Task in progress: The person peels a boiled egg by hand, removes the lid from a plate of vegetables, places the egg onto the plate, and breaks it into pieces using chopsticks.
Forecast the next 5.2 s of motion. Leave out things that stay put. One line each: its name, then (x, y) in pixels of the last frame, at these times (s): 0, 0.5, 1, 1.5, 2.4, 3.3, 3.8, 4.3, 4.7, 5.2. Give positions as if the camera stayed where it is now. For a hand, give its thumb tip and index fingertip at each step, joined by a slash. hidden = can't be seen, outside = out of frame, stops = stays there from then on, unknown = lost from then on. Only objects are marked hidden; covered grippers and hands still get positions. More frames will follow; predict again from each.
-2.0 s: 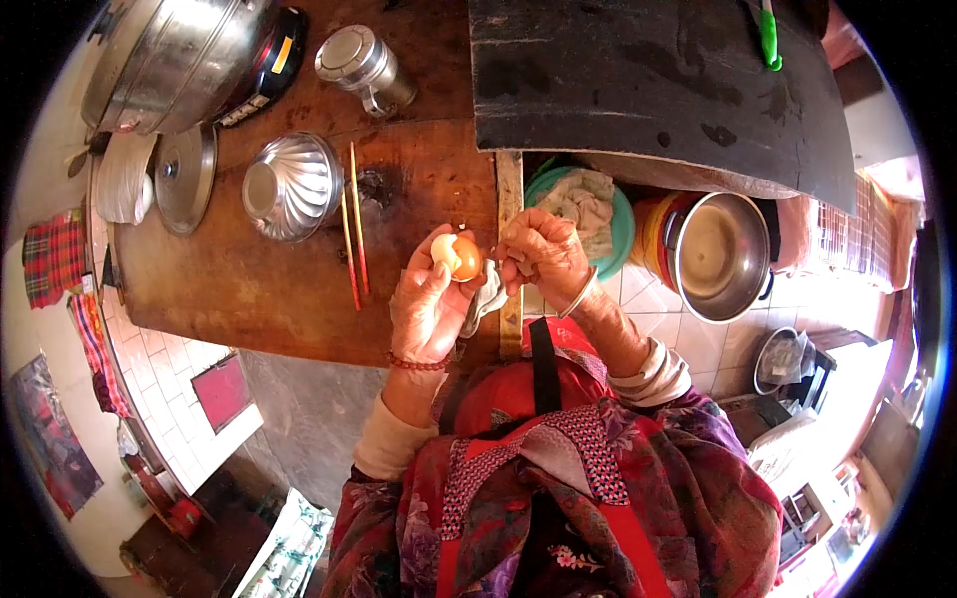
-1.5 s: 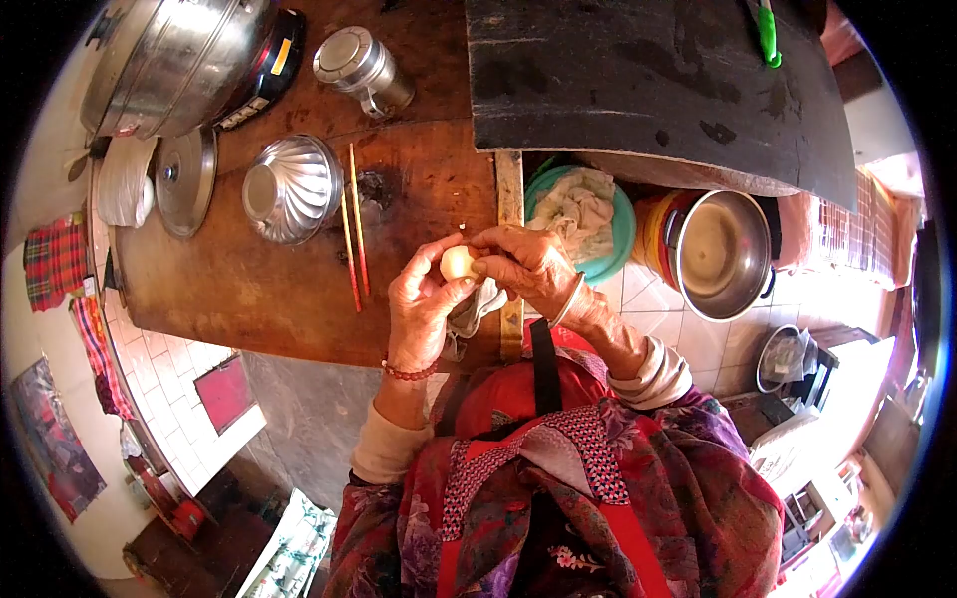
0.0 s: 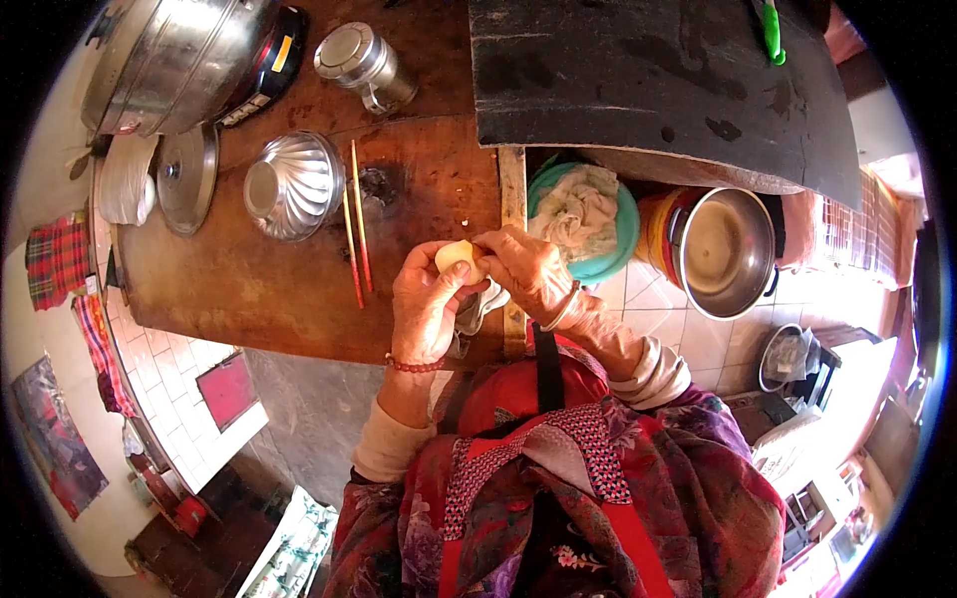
eggshell pieces: hidden (489, 236) (516, 251) (508, 248) (493, 242) (495, 241) (497, 240) (492, 238) (493, 248) (514, 235)
left hand: (461, 263)/(457, 243) (462, 267)/(462, 244) (452, 268)/(458, 226) (455, 257)/(451, 240) (453, 257)/(455, 220) (470, 259)/(459, 224) (446, 256)/(454, 218) (468, 259)/(461, 222) (478, 266)/(466, 227) (442, 254)/(465, 222)
right hand: (481, 267)/(480, 242) (497, 235)/(489, 238) (514, 230)/(501, 240) (484, 259)/(483, 233) (505, 223)/(488, 230) (496, 244)/(476, 221) (514, 232)/(491, 216) (486, 236)/(485, 229) (490, 235)/(483, 229) (519, 213)/(499, 216)

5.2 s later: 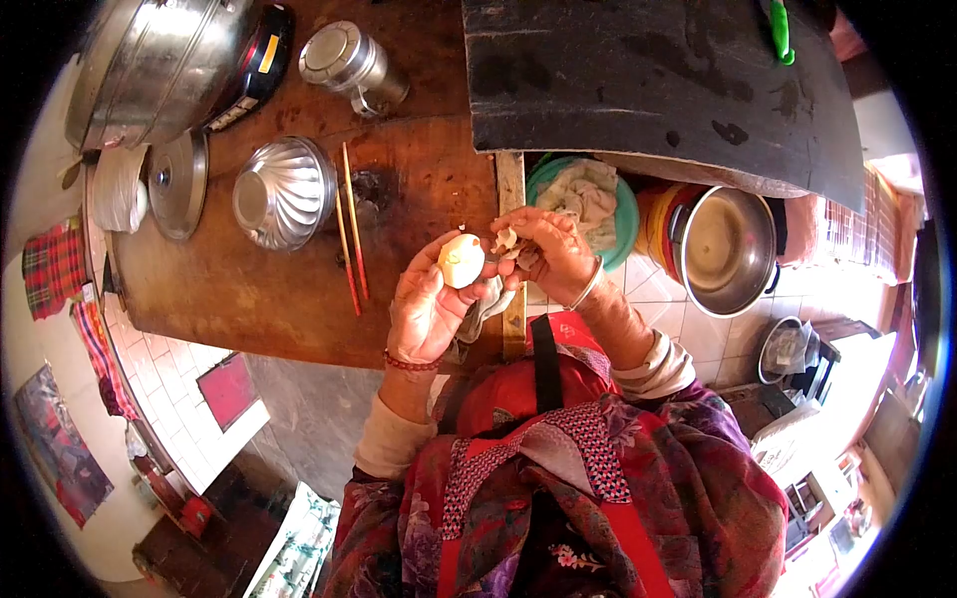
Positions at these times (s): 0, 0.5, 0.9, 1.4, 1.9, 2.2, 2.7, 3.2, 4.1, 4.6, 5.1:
boiled egg: (461, 260) (465, 261) (470, 264) (453, 243) (446, 270) (448, 271) (445, 275) (444, 276) (375, 351) (369, 357) (345, 365)
eggshell pieces: (513, 247) (507, 254) (505, 258) (537, 259) (562, 254) (564, 196) hidden hidden hidden hidden hidden
grey-brown wiping rag: (483, 308) (483, 308) (483, 308) (483, 308) (483, 308) (483, 308) (483, 308) (483, 308) (429, 211) (553, 163) (507, 195)
left hand: (438, 269)/(461, 233) (462, 274)/(467, 236) (462, 274)/(469, 242) (449, 265)/(452, 219) (430, 281)/(443, 242) (434, 278)/(445, 245) (432, 289)/(440, 251) (432, 291)/(440, 254) (361, 367)/(368, 322) (356, 372)/(363, 328) (333, 381)/(337, 338)
right hand: (518, 224)/(497, 226) (498, 251)/(492, 242) (499, 244)/(496, 244) (531, 234)/(521, 235) (557, 233)/(549, 232) (567, 168)/(558, 172) (555, 140)/(553, 141) (547, 148)/(550, 143) (462, 236)/(440, 224) (559, 170)/(568, 143) (529, 215)/(521, 209)

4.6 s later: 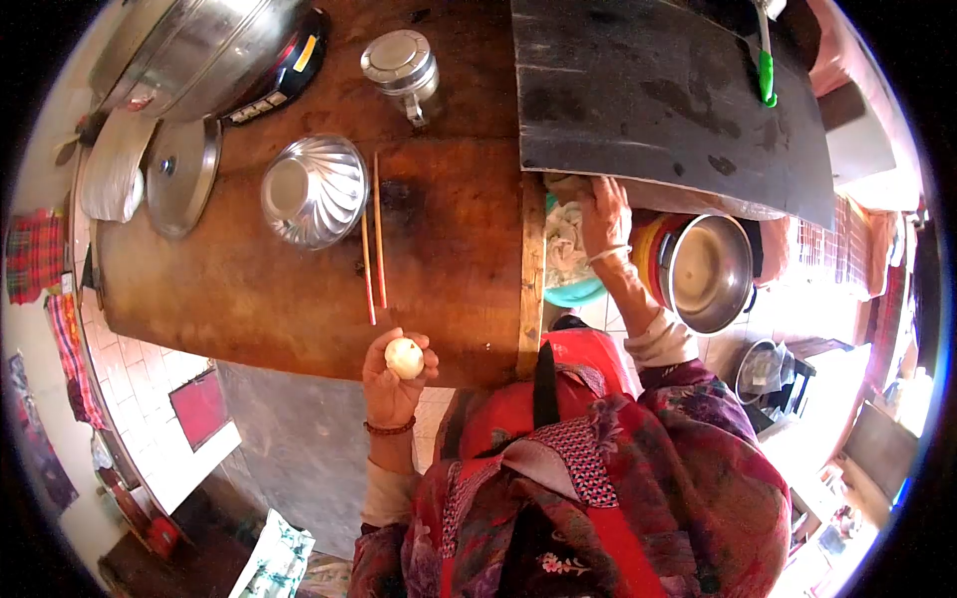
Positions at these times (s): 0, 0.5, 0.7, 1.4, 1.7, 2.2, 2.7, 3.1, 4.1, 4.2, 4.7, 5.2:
boiled egg: (404, 357) (375, 366) (371, 370) (358, 352) (373, 351) (459, 367) (422, 383) (386, 378) (436, 336) (441, 331) (391, 329) (305, 335)
grey-brown wiping rag: (568, 188) (523, 217) (612, 284) (549, 333) (575, 278) (497, 270) (455, 360) (434, 387) (438, 335) (459, 347) (434, 340) (470, 307)
left hand: (391, 372)/(397, 329) (362, 382)/(367, 339) (360, 384)/(363, 340) (345, 368)/(352, 322) (355, 367)/(365, 319) (439, 380)/(461, 354) (397, 401)/(430, 354) (364, 397)/(392, 337) (396, 390)/(432, 316) (386, 426)/(408, 320) (385, 338)/(398, 285) (268, 328)/(307, 297)
right hand: (580, 193)/(589, 170) (551, 232)/(543, 227) (607, 271)/(603, 265) (564, 354)/(559, 347) (598, 299)/(597, 288) (508, 300)/(507, 292) (480, 379)/(467, 362) (440, 422)/(439, 398) (437, 383)/(458, 350) (462, 364)/(467, 322) (445, 348)/(434, 323) (486, 307)/(486, 279)

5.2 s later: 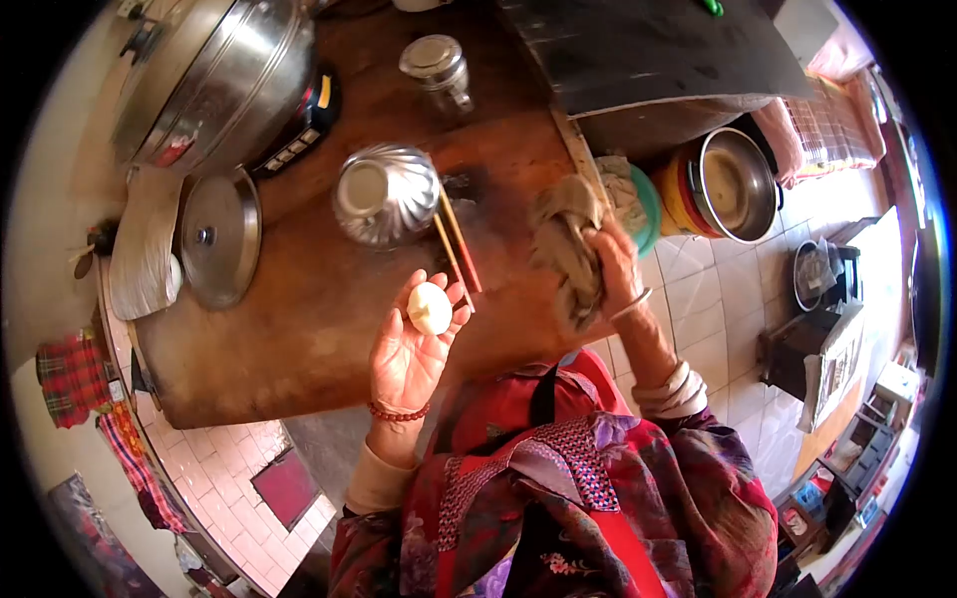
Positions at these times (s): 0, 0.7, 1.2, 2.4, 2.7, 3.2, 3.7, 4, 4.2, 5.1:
boiled egg: (429, 308) (311, 361) (291, 393) (209, 395) (195, 409) (198, 419) (199, 404) (201, 398) (197, 392) (218, 349)
grey-brown wiping rag: (570, 247) (520, 309) (508, 229) stops
round steel lid with knob: (218, 236) (218, 236) (218, 236) (189, 262) (219, 314) (217, 355) (225, 356) stops
steel plate of green vegetables: hidden hidden hidden hidden (180, 245) (180, 245) (189, 241) (202, 263) (211, 278) (248, 273)
left hand: (389, 309)/(421, 271) (283, 382)/(286, 346) (271, 408)/(270, 382) (190, 403)/(194, 385) (180, 417)/(182, 395) (183, 426)/(184, 406) (184, 411)/(185, 390) (184, 403)/(188, 385) (181, 398)/(185, 376) (201, 358)/(208, 331)
right hand: (588, 234)/(576, 215) (537, 301)/(545, 291) (538, 199)/(544, 181) (194, 257)/(186, 242) (221, 321)/(207, 312) (214, 376)/(207, 365) (217, 255)/(230, 250) (237, 276)/(242, 272) (248, 295)/(251, 289) (385, 295)/(390, 289)

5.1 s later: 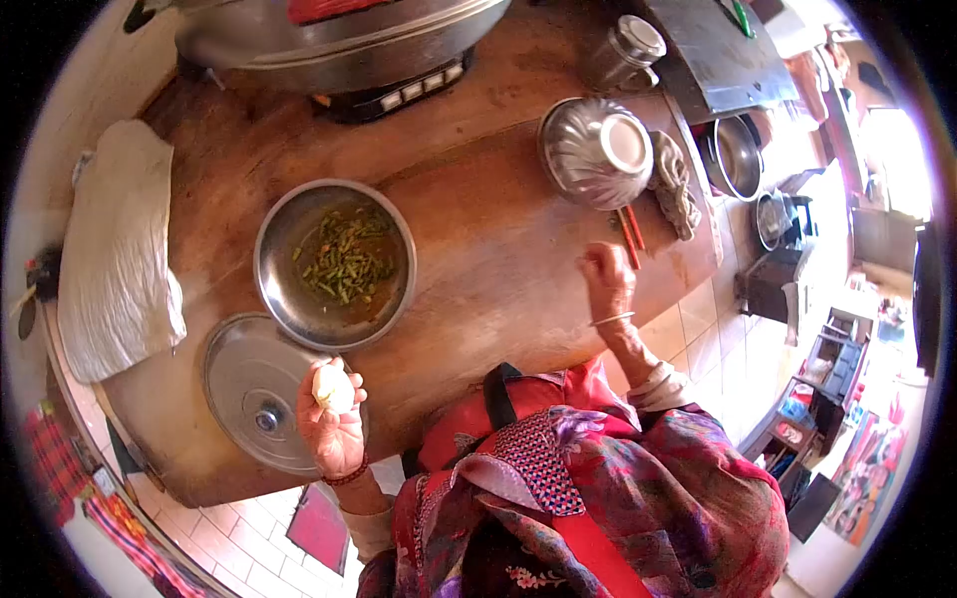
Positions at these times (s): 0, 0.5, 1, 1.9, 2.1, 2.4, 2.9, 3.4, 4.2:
boiled egg: (332, 389) (374, 385) (418, 365) (371, 317) (374, 286) (387, 260) stops
pair of red-handled chopsticks: (628, 233) (627, 227) (703, 222) (675, 255) (652, 279) (575, 295) (435, 278) (471, 276) (519, 273)
left hand: (331, 414)/(315, 363) (383, 415)/(359, 358) (431, 395)/(408, 341) (371, 340)/(351, 306) (383, 300)/(354, 278) (376, 288)/(341, 266) (374, 373)/(344, 358) (367, 305)/(356, 295) (378, 272)/(373, 277)
right hand: (582, 260)/(589, 253) (632, 253)/(644, 251) (742, 242)/(742, 239) (657, 241)/(655, 240) (633, 274)/(630, 268) (551, 293)/(539, 277) (398, 290)/(385, 278) (438, 274)/(436, 266) (491, 265)/(483, 255)

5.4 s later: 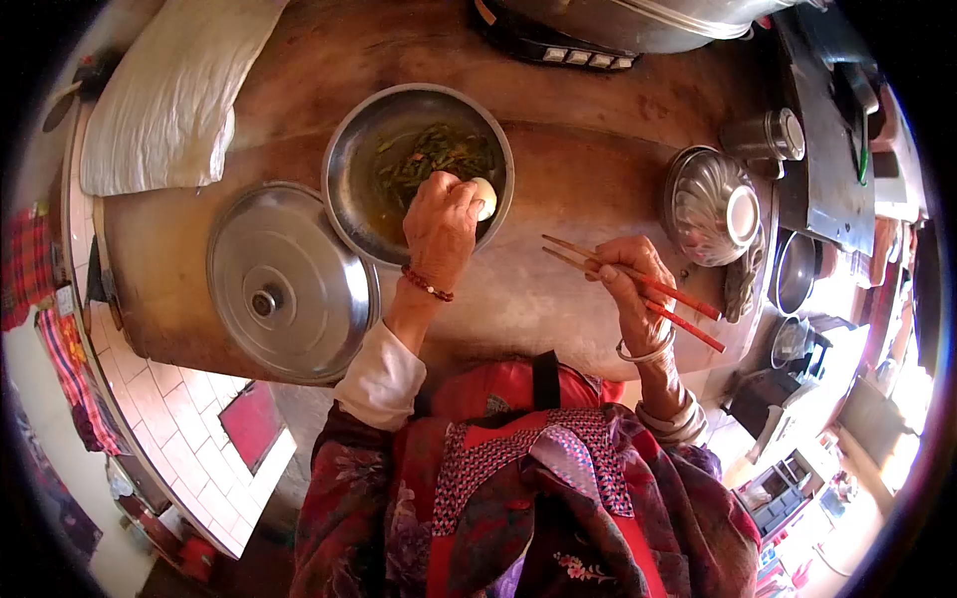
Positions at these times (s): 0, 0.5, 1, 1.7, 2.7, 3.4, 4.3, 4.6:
pair of red-handled chopsticks: (632, 287) (630, 282) (628, 283) (592, 288) (572, 263) (525, 238) (514, 253) (518, 255)
left hand: (477, 199)/(473, 187) (476, 191)/(472, 191) (456, 219)/(455, 216) (407, 440)/(416, 422) (374, 457)/(373, 451) (338, 415)/(340, 404) (440, 258)/(429, 224) (456, 221)/(459, 196)
right hand: (605, 270)/(605, 262) (600, 264)/(602, 255) (598, 265)/(597, 257) (570, 275)/(563, 263) (548, 239)/(541, 227) (487, 223)/(485, 212) (476, 232)/(478, 224) (478, 234)/(474, 228)

